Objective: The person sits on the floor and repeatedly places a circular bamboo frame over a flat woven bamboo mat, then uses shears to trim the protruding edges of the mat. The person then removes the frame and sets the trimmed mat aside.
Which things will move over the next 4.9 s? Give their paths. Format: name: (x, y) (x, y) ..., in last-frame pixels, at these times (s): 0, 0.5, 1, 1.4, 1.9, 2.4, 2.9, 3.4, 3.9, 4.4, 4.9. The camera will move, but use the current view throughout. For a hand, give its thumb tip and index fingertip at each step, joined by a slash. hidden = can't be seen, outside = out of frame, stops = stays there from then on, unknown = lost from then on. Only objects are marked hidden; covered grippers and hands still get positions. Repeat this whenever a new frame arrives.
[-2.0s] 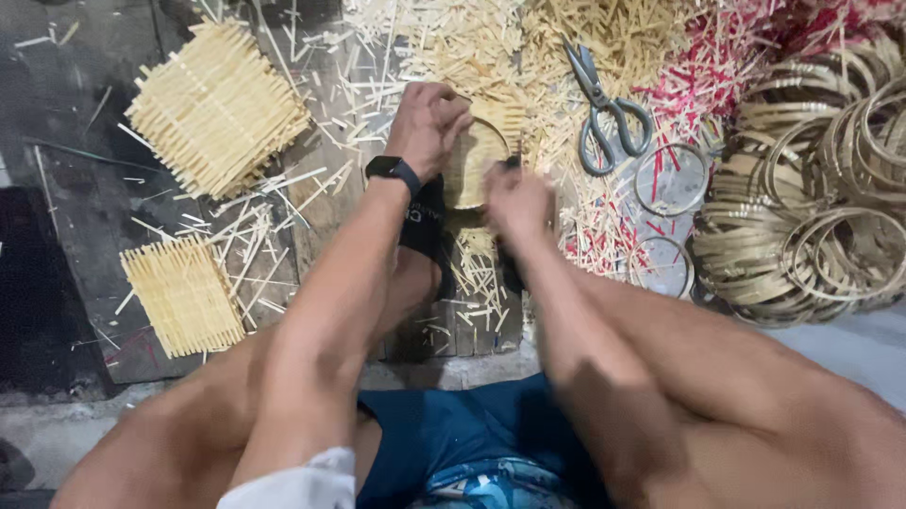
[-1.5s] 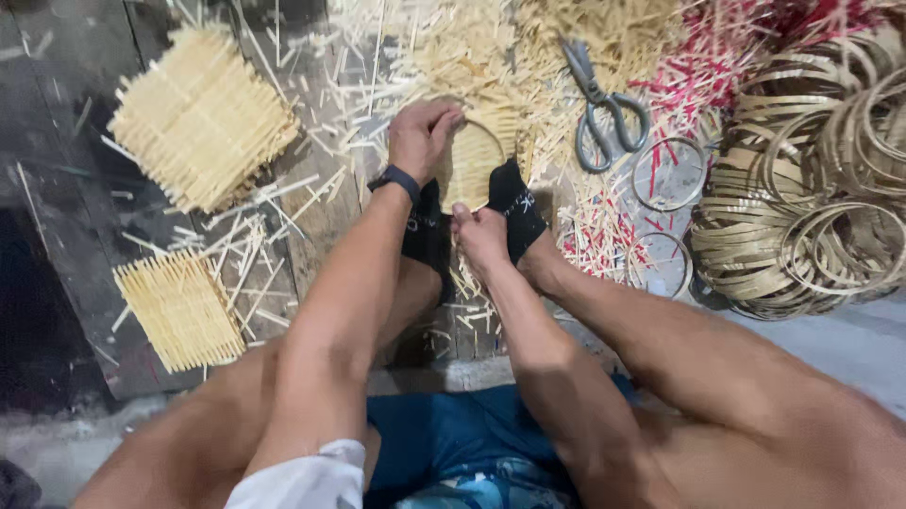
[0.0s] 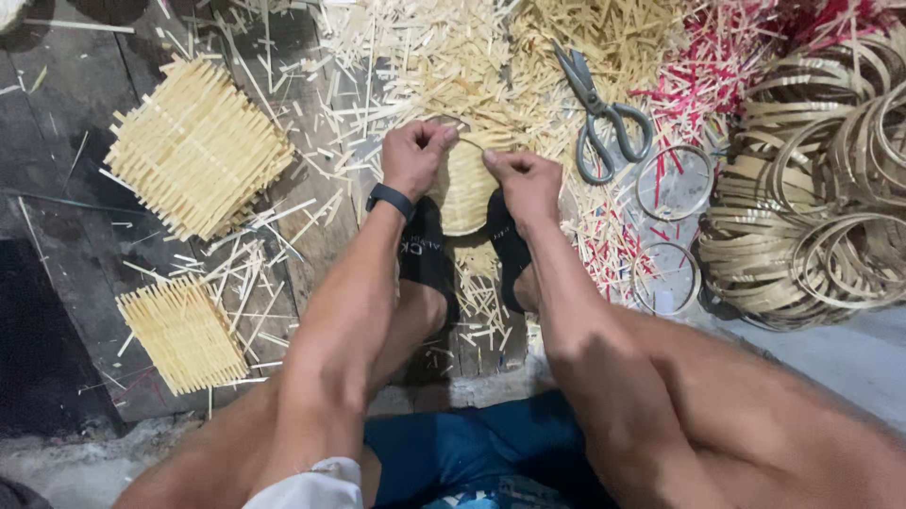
large metal shears: (602, 113) (602, 113) (599, 111) (589, 131) (537, 153) (533, 149) (534, 149) (533, 149) (561, 150) (547, 159) (552, 148)
woven bamboo mat: (464, 184) (455, 178) (496, 190) (500, 190) (504, 175) (507, 181) (462, 166) (418, 151) (504, 162) (428, 142) hidden
circular bamboo frame: (462, 184) (452, 177) (456, 169) (462, 162) (467, 166) (468, 167) (473, 174) (460, 172) stops
left hand: (452, 130)/(446, 137) (459, 147)/(452, 123) (469, 212)/(463, 197) (479, 192)/(477, 145) (493, 194)/(456, 144) (482, 195)/(463, 142) (469, 207)/(476, 154) (464, 197)/(440, 148) (466, 193)/(440, 145) (461, 202)/(459, 153) (490, 197)/(477, 148)
right hand: (488, 156)/(492, 161) (558, 91)/(565, 98) (607, 149)/(622, 133) (587, 178)/(594, 156) (551, 182)/(574, 156) (554, 169)/(575, 153) (557, 169)/(575, 154) (544, 175)/(571, 150) (562, 180)/(588, 155) (559, 178)/(578, 162) (556, 174)/(587, 157)

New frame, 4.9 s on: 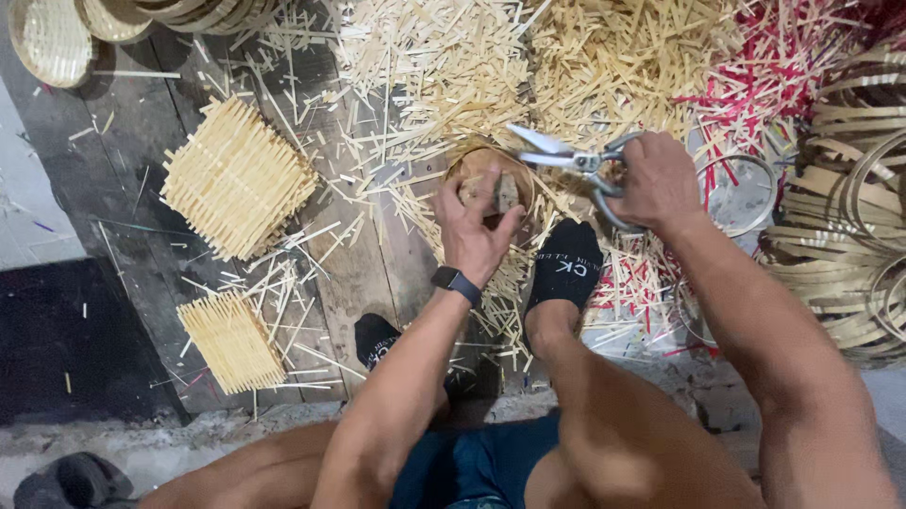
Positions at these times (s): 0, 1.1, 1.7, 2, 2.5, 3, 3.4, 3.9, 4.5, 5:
large metal shears: (585, 163) (571, 167) (618, 128) (637, 114) stops
round wooden mold with block handle: (490, 188) (482, 190) (489, 191) (491, 195) (500, 204) (484, 199) (489, 207) (507, 187) (515, 189) (481, 167)
woven bamboo mat: hidden hidden hidden hidden hidden hidden (476, 196) (479, 172) outside hidden
circular bamboo frame: (490, 189) (482, 189) (490, 191) (492, 195) (500, 204) (484, 199) (482, 202) (479, 172) outside hidden
left hand: (517, 215)/(500, 166) (504, 217)/(474, 164) (503, 220)/(486, 165) (474, 159)/(470, 149) (484, 158)/(483, 154) (460, 218)/(465, 212) (458, 201)/(455, 183) (443, 143)/(453, 169) (403, 83)/(413, 89) (407, 165)/(387, 142)
right hand: (594, 187)/(629, 167) (599, 178)/(614, 163) (623, 163)/(653, 142) (579, 176)/(589, 161) (535, 189)/(538, 192) (523, 205)/(529, 210) (519, 200)/(529, 186) (526, 184)/(512, 178) (545, 190)/(524, 178) (506, 182)/(505, 183)

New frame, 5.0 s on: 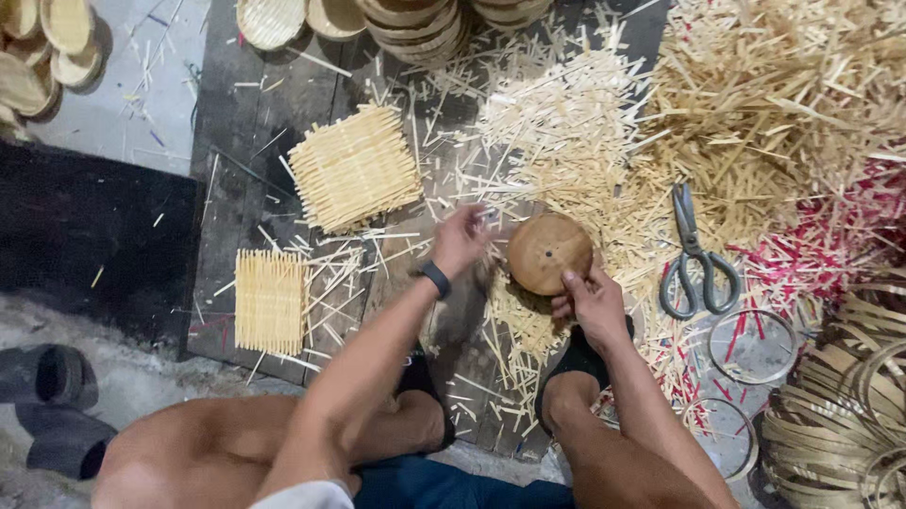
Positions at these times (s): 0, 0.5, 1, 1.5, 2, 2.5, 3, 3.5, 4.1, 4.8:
woven bamboo mat: (354, 168) (355, 161) (542, 254) (549, 255) (546, 263) (540, 265) (533, 264) (512, 266) (555, 266) (555, 266)
circular bamboo frame: (753, 346) (753, 346) (753, 346) (753, 346) (753, 346) (753, 346) (753, 346) (765, 374) (790, 467) outside
woven bamboo mat: hidden hidden (494, 224) (474, 213) (369, 196) stops
left hand: (490, 227)/(481, 203) (365, 193)/(359, 174) (517, 302)/(529, 285) (452, 226)/(441, 212) (485, 255)/(457, 230) (502, 272)/(480, 255) (513, 311)/(506, 308) (502, 326)/(503, 326) (651, 351)/(661, 330) (532, 254)/(542, 327)
right hand: (567, 273)/(563, 274) (578, 283)/(569, 293) (610, 277)/(598, 276) (593, 282)/(594, 278) (583, 281)/(590, 283) (580, 282)/(586, 281) (574, 283)/(581, 282) (704, 370)/(709, 356) (701, 387)/(729, 365) (566, 343)/(572, 326)

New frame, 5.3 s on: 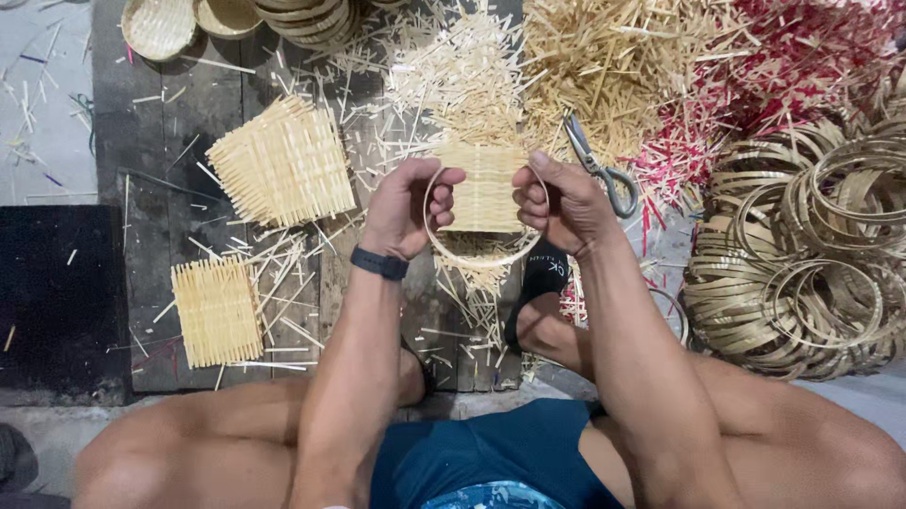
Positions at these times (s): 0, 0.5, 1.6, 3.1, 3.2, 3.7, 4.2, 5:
woven bamboo mat: (478, 187) (478, 187) (478, 187) (491, 200) (490, 200) (491, 202) (488, 198) (478, 192)
circular bamboo frame: (486, 209) (480, 211) (479, 197) (487, 203) (486, 203) (486, 203) (483, 200) (478, 192)
left hand: (428, 157)/(443, 171) (431, 160)/(430, 184) (432, 194)/(426, 192) (482, 170)/(481, 165) (482, 170)/(480, 163) (479, 169)/(476, 171) (476, 170)/(473, 174) (437, 185)/(424, 178)
right hand: (540, 152)/(521, 181) (527, 161)/(509, 197) (509, 197)/(515, 192) (469, 243)/(472, 250) (470, 244)/(478, 244) (467, 251)/(463, 266) (512, 205)/(517, 209) (453, 170)/(469, 177)

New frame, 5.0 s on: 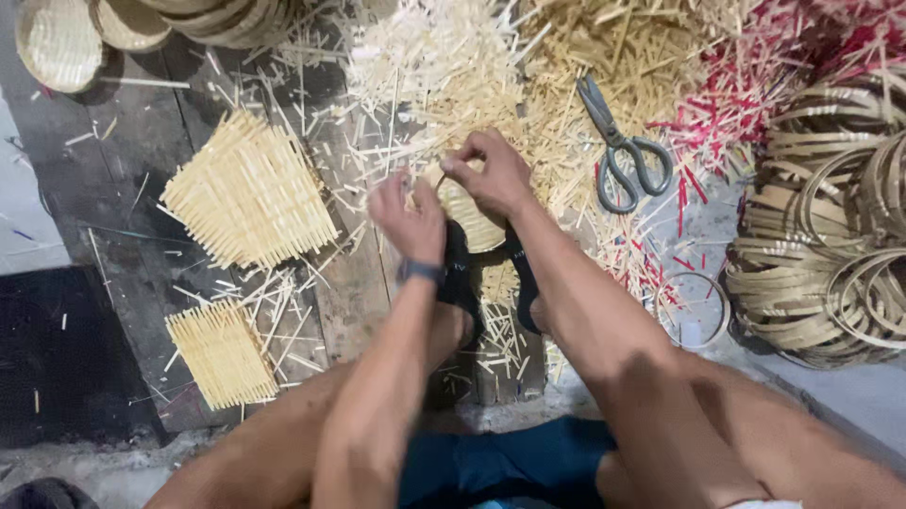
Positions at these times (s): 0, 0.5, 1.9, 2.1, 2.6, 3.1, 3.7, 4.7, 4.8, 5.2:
large metal shears: (619, 144) (619, 144) (573, 201) (547, 189) (552, 186) stops
woven bamboo mat: (474, 205) (466, 202) (489, 163) (471, 165) (461, 170) (452, 170) hidden hidden hidden hidden
left hand: (429, 177)/(412, 170) (424, 180)/(419, 177) (498, 223)/(474, 177) (509, 222)/(468, 182) (500, 234)/(479, 182) (493, 230)/(470, 181) (479, 239)/(487, 190) (497, 238)/(495, 195) (497, 236)/(480, 187) (487, 232)/(468, 178)
right hand: (444, 162)/(464, 164) (462, 144)/(475, 151) (573, 221)/(596, 196) (565, 209)/(589, 190) (574, 197)/(590, 179) (571, 198)/(592, 181) (570, 201)/(592, 174) (565, 198)/(588, 177) (569, 201)/(595, 184) (577, 195)/(592, 179)

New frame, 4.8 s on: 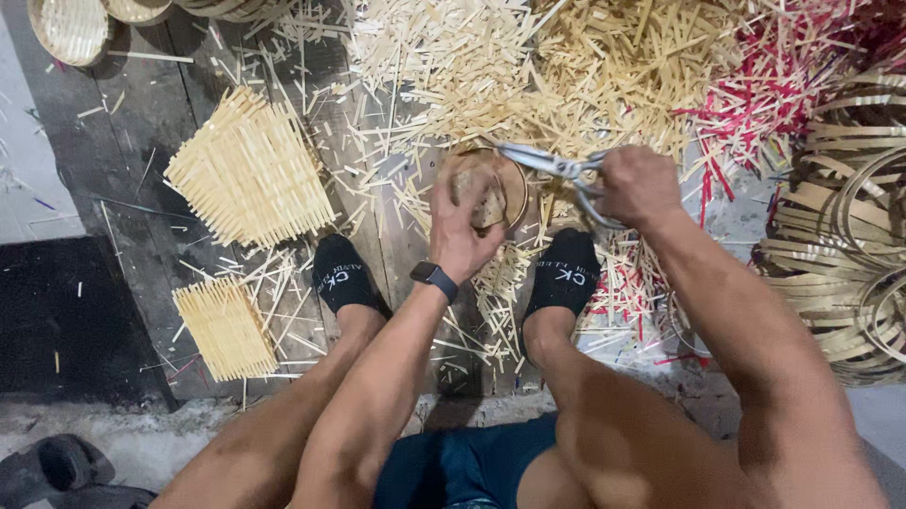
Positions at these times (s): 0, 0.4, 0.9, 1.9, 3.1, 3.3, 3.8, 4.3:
large metal shears: (566, 168) (564, 170) (574, 174) (639, 138) stops
round wooden mold with block handle: (484, 189) (487, 195) (486, 196) (503, 226) (506, 197) (511, 190) (529, 202) (490, 197)
woven bamboo mat: hidden hidden hidden hidden (493, 175) (499, 164) outside outside
circular bamboo frame: (486, 189) (487, 195) (486, 196) (503, 220) (491, 179) (498, 167) outside outside
left hand: (503, 225)/(486, 172) (493, 220)/(474, 162) (487, 222)/(482, 173) (489, 184)/(489, 175) (474, 190)/(472, 163) (479, 172)/(480, 151) (196, 14)/outside (463, 182)/(464, 184)
right hand: (585, 191)/(615, 174) (594, 185)/(612, 168) (602, 184)/(619, 177) (530, 203)/(536, 201) (495, 211)/(517, 191) (504, 197)/(515, 181) (566, 207)/(537, 215) (534, 189)/(508, 180)

